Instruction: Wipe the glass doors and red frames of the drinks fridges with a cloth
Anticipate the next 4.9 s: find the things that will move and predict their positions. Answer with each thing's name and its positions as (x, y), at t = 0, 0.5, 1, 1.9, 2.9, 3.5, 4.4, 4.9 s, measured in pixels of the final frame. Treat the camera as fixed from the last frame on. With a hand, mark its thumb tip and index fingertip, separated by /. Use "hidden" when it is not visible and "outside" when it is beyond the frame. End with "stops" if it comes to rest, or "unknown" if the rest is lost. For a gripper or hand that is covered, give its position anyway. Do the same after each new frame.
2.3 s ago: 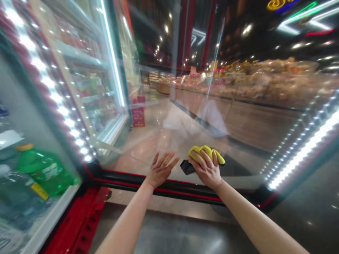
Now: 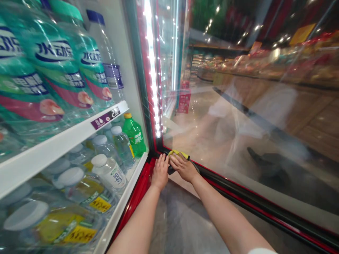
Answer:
yellow and grey cleaning cloth: (179, 157) (205, 172) (244, 190) (323, 226) outside outside outside hidden
red-framed glass fridge door: (241, 92) (241, 92) (241, 92) (241, 92) (241, 92) (241, 92) (241, 92) outside
left hand: (163, 170)/(169, 156) (180, 174)/(191, 163) (199, 178)/(212, 173) (259, 207)/(276, 204) (282, 217)/(303, 212) (290, 216)/(325, 230) outside unknown
right hand: (175, 168)/(169, 161) (205, 183)/(197, 177) (246, 204)/(233, 197) (320, 240)/(302, 228) (335, 245)/(320, 232) outside outside unknown

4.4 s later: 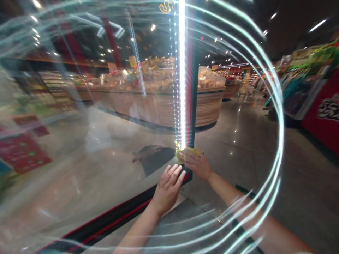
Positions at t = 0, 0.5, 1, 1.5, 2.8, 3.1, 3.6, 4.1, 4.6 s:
yellow and grey cleaning cloth: (188, 155) (193, 131) (197, 109) (215, 51) (281, 85) (265, 118) (233, 153) (230, 227) outside
red-framed glass fridge door: (98, 102) (79, 53) outside hidden hidden hidden hidden hidden hidden
left hand: (175, 184)/(186, 172) (180, 150)/(192, 129) (192, 98)/(209, 66) (199, 52)/(216, 3) unknown
right hand: (186, 164)/(178, 161) (190, 137)/(194, 120) (196, 112)/(193, 100) (212, 60)/(213, 33) (261, 105)/(292, 45) (262, 143)/(280, 98) (232, 168)/(229, 142) (223, 231)/(226, 203) outside/(252, 234)

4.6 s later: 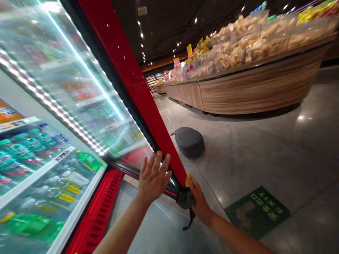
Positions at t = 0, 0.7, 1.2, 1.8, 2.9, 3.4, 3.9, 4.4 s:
yellow and grey cleaning cloth: (186, 193) outside hidden hidden hidden outside outside outside
red-framed glass fridge door: (93, 81) outside hidden hidden hidden outside outside outside
left hand: (169, 168)/(170, 156) outside unknown
right hand: (189, 194)/(186, 179) outside/(136, 251) unknown

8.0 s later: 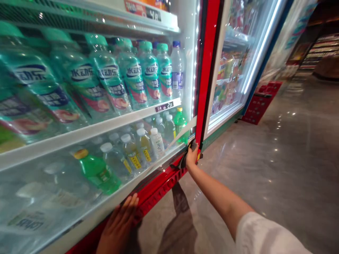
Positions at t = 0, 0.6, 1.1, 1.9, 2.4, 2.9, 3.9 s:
yellow and grey cleaning cloth: (190, 150) (192, 147) (193, 145) (190, 155) (182, 165) (171, 178) (129, 213)
left hand: (129, 223)/(140, 202) (158, 193)/(168, 179) (159, 185)/(168, 173) (157, 187)/(167, 173) (146, 199)/(158, 183) (135, 215)/(146, 198) outside/(105, 242)

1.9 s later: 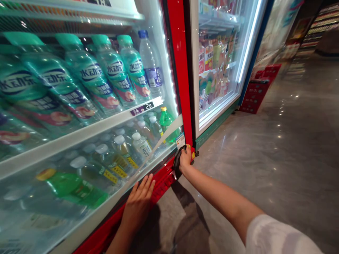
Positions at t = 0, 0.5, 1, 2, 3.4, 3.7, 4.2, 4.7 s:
yellow and grey cleaning cloth: (182, 156) (172, 168) (161, 183) (110, 231) outside outside outside outside
left hand: (144, 197)/(155, 180) (132, 212)/(145, 193) (121, 229)/(133, 209) outside outside outside outside outside

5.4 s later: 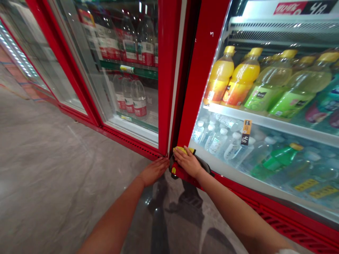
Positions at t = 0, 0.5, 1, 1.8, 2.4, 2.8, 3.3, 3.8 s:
yellow and grey cleaning cloth: (186, 154) (193, 154) (208, 154) (244, 165) (291, 189) (333, 203) outside outside
left hand: (162, 171)/(171, 165) (166, 170)/(176, 165) (174, 165)/(185, 158) (202, 167)/(213, 163) (236, 179)/(253, 179) (264, 189)/(287, 195) (288, 192)/(311, 197) (279, 180)/(302, 192)
right hand: (179, 160)/(173, 155) (189, 163)/(180, 159) (200, 162)/(191, 155) (237, 175)/(227, 168) (281, 194)/(266, 185) (323, 209)/(306, 196) outside/(335, 203) (334, 211)/outside

